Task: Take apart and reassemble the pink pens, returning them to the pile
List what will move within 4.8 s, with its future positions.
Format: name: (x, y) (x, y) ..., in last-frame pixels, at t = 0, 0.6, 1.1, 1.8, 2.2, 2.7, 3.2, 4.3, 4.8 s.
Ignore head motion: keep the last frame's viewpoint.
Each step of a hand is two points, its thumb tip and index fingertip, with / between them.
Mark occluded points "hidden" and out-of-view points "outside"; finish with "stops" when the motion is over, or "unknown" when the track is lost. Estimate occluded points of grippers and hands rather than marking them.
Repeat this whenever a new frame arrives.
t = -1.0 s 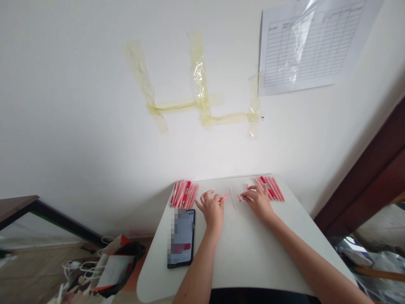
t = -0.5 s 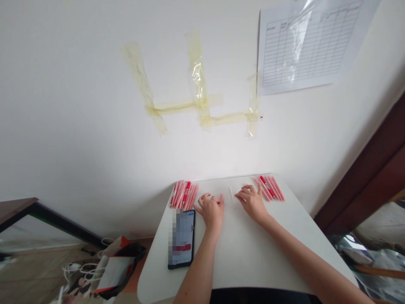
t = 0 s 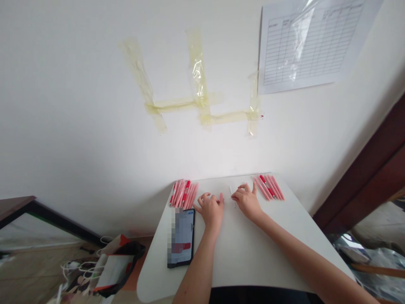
right hand: (235, 196)/(232, 199) (230, 199)/(230, 201) (230, 200)/(226, 198) (225, 204)/(223, 201) (222, 203)/(222, 202) (228, 199)/(225, 200) (229, 201)/(225, 204) (229, 199)/(224, 199) (251, 192)/(244, 189)

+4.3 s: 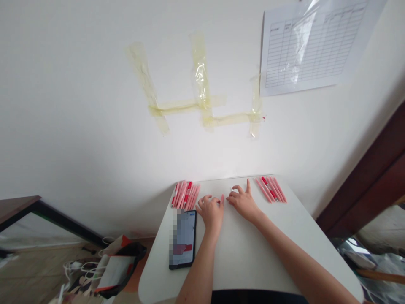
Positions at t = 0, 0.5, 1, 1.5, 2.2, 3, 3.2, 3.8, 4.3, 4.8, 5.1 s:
left hand: (221, 197)/(220, 203) (220, 199)/(220, 199) (215, 203)/(217, 202) (218, 202)/(219, 201) (229, 203)/(228, 202) (226, 202)/(227, 202) (224, 200)/(226, 200) (224, 200)/(225, 198) (226, 200)/(228, 199) stops
right hand: (230, 201)/(226, 201) (253, 194)/(246, 191) (256, 199)/(249, 192) (255, 198)/(249, 192) (251, 200)/(243, 196) (237, 202)/(232, 204) (235, 201)/(233, 204) (245, 194)/(238, 196) (245, 197)/(240, 198) stops

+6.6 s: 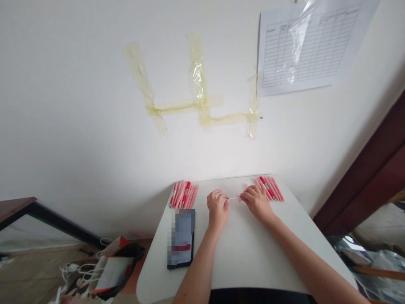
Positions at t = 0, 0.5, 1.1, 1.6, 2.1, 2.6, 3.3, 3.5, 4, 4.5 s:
pink pen front barrel: hidden (221, 200) (222, 197) (227, 196) (228, 198) (231, 199) (231, 199) (230, 200) (232, 201) (229, 199)
white pen ink refill: (236, 198) (243, 194) (244, 194) (244, 194) (243, 195) (239, 197) (240, 196) (239, 197) (238, 199) (236, 196)
left hand: (227, 199)/(228, 199) (222, 201)/(220, 199) (219, 201)/(220, 201) (224, 200)/(224, 198) (224, 201)/(225, 198) (227, 202)/(228, 199) (227, 202)/(228, 199) (227, 202)/(228, 199) (228, 202)/(230, 202) (225, 201)/(227, 199)
right hand: (243, 197)/(241, 198) (247, 193)/(245, 194) (249, 192)/(246, 193) (249, 192)/(246, 193) (248, 193)/(245, 193) (244, 196)/(241, 197) (245, 196)/(243, 196) (243, 197)/(241, 197) (243, 197)/(239, 198) (244, 195)/(240, 188)

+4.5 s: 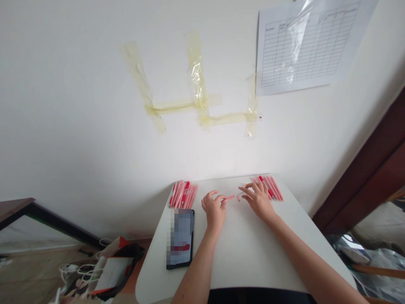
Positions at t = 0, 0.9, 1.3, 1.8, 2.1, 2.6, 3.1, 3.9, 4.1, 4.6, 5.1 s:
white pen ink refill: (235, 196) (224, 192) stops
left hand: (225, 200)/(226, 199) (220, 200)/(219, 203) (221, 200)/(219, 201) (225, 204)/(223, 201) (231, 205)/(232, 201) (238, 199)/(237, 200) (235, 197)/(235, 200) (228, 203)/(228, 202) stops
right hand: (244, 195)/(240, 188) (248, 194)/(244, 189) (246, 195)/(243, 191) (245, 196)/(242, 193) (245, 197)/(242, 194) (246, 196)/(241, 194) (245, 197)/(241, 194) (242, 198)/(240, 198) stops

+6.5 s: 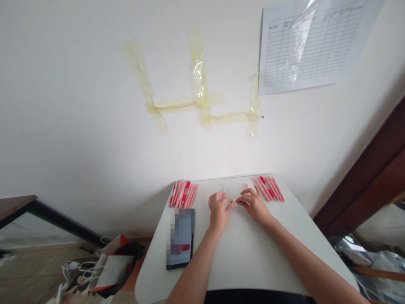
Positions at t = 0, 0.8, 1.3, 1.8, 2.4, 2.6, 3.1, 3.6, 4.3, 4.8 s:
pink pen rear barrel with red end: (247, 188) (247, 188) (247, 191) (245, 192) (241, 197) (240, 198) (238, 200) (238, 201) (242, 193) (242, 193)
left hand: (232, 203)/(232, 203) (231, 203)/(232, 202) (229, 203)/(231, 202) (230, 202)/(231, 201) (230, 201)/(231, 200) (230, 201)/(232, 200) (231, 203)/(233, 201) (232, 204)/(231, 202) (225, 203)/(223, 198) (222, 199)/(221, 203)
right hand: (239, 201)/(236, 201) (242, 198)/(237, 195) (253, 195)/(246, 196) (246, 193)/(242, 193) (244, 197)/(238, 196) (243, 198)/(237, 197) (241, 200)/(235, 199) (240, 201)/(234, 201) (243, 196)/(238, 193) (243, 196)/(239, 194)

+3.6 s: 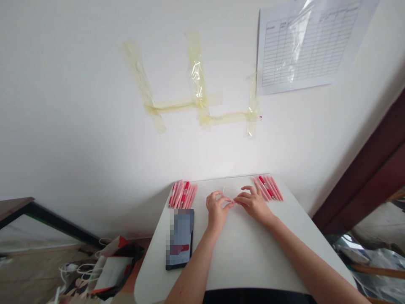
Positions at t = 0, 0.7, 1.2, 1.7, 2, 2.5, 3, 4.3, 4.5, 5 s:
pink pen rear barrel with red end: (237, 201) (241, 193) (241, 193) (245, 190) (245, 191) (244, 192) (240, 196) stops
white pen ink refill: (223, 192) (224, 192) (225, 193) (228, 191) (229, 192) (231, 195) hidden hidden hidden hidden
left hand: (231, 204)/(231, 202) (224, 203)/(222, 198) (221, 199)/(220, 203) (216, 198)/(217, 196) (216, 198)/(218, 195) (217, 200)/(221, 196) (223, 201)/(225, 198) (226, 201)/(228, 200) stops
right hand: (239, 201)/(234, 201) (242, 196)/(237, 193) (242, 195)/(238, 193) (246, 193)/(242, 189) (246, 193)/(242, 191) (245, 194)/(241, 192) (242, 197)/(237, 195) stops

